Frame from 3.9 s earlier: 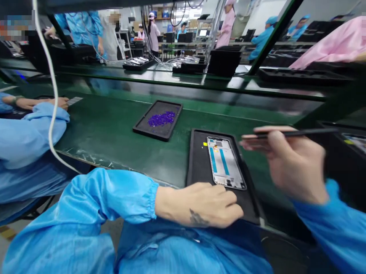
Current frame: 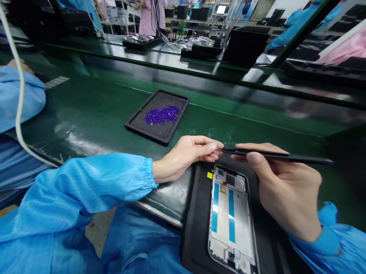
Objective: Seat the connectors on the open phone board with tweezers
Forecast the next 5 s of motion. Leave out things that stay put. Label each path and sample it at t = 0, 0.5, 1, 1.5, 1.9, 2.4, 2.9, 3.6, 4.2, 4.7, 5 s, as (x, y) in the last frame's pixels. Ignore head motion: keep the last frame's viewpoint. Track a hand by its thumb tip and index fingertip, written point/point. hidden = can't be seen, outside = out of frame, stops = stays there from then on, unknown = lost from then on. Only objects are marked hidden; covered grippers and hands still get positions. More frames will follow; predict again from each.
black tweezers: (277, 156) (277, 156) (274, 145) (256, 145) (260, 144) (263, 146) (279, 161) (274, 167) (269, 169) (275, 168) (268, 167)
open silver phone frame: (232, 221) (232, 221) (232, 221) (232, 221) (232, 221) (232, 221) (232, 221) (251, 220) (254, 216) (252, 215) (250, 212)
left hand: (223, 144)/(225, 145) (223, 143)/(226, 145) (223, 144)/(227, 147) (230, 150)/(220, 154) (228, 148)/(219, 151) (228, 150)/(220, 151) outside/(238, 250) (235, 271)/(253, 264) outside/(252, 239) outside/(252, 240) outside/(252, 240)
right hand: (246, 148)/(236, 146) (246, 149)/(236, 146) (252, 138)/(242, 142) (244, 140)/(235, 147) (244, 140)/(235, 144) (245, 142)/(237, 144) (256, 156)/(248, 159) (250, 162)/(242, 167) (246, 165)/(237, 169) (252, 164)/(241, 167) (248, 166)/(236, 171)

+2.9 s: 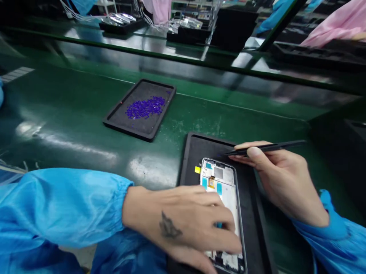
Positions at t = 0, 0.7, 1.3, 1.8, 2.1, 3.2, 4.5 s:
black tweezers: (266, 148) (262, 155) (256, 157) (263, 156) (255, 156) (254, 153) (254, 151)
open silver phone frame: (222, 213) (236, 217) (239, 216) (238, 214) stops
left hand: outside/(225, 244) (221, 270)/(239, 259) outside/(238, 235) outside/(239, 235) outside/(238, 235) outside/(237, 234) outside/(236, 233)
right hand: (243, 144)/(235, 148) (238, 152)/(229, 158) (234, 155)/(225, 160) (239, 154)/(228, 158) (235, 156)/(224, 162) (235, 152)/(223, 159) (234, 150)/(225, 154)

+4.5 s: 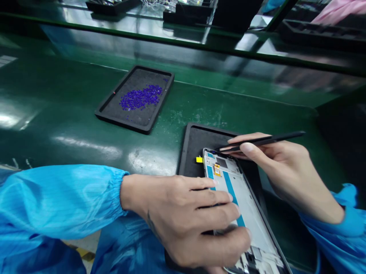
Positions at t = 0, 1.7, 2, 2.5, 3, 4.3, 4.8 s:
black tweezers: (260, 142) (260, 145) (261, 144) (262, 143) (263, 142) outside (316, 216)
shallow black phone tray: (227, 200) (227, 200) (227, 200) (227, 200) (227, 200) (210, 177) (206, 72)
open silver phone frame: (241, 208) (244, 211) (231, 185) (216, 176) (206, 169) (201, 167) (201, 72)

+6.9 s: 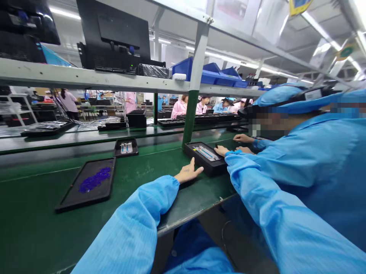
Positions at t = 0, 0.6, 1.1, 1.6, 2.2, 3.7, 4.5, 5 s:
black tweezers: (217, 148) (179, 158) (174, 143) (172, 149) (162, 147) (163, 152) (163, 149) (165, 147)
stack of black trays with phone frame: (205, 157) (167, 171) (154, 174) (154, 174) (157, 176) (156, 187) (155, 182) (155, 182)
left hand: (202, 169)/(198, 162) (159, 185)/(151, 174) (130, 207)/(132, 189) (140, 203)/(139, 200) (139, 166)/(132, 159) (135, 178)/(130, 168) (87, 197)/(89, 194) (90, 168)/(92, 168)
right hand: (209, 148)/(212, 146) (174, 163)/(176, 159) (168, 146)/(169, 147) (170, 148)/(166, 149) (155, 145)/(155, 145) (157, 150)/(158, 150) (159, 146)/(158, 146) unknown

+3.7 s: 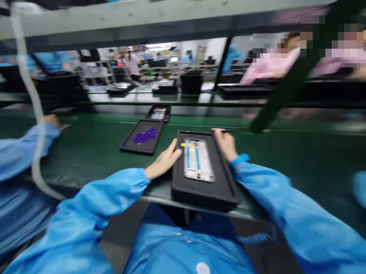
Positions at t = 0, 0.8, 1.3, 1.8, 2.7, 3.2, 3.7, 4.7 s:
black tweezers: (220, 130) (221, 127) (224, 125) (229, 123) (222, 113) (213, 119) stops
left hand: (179, 150)/(176, 139) (140, 151)/(141, 149) (145, 129)/(146, 130) (149, 132)/(148, 133) (200, 119)/(194, 128) (199, 124)/(192, 132) (199, 124)/(192, 132) (196, 125)/(195, 133)
right hand: (213, 127)/(213, 127) (217, 122)/(214, 122) unknown

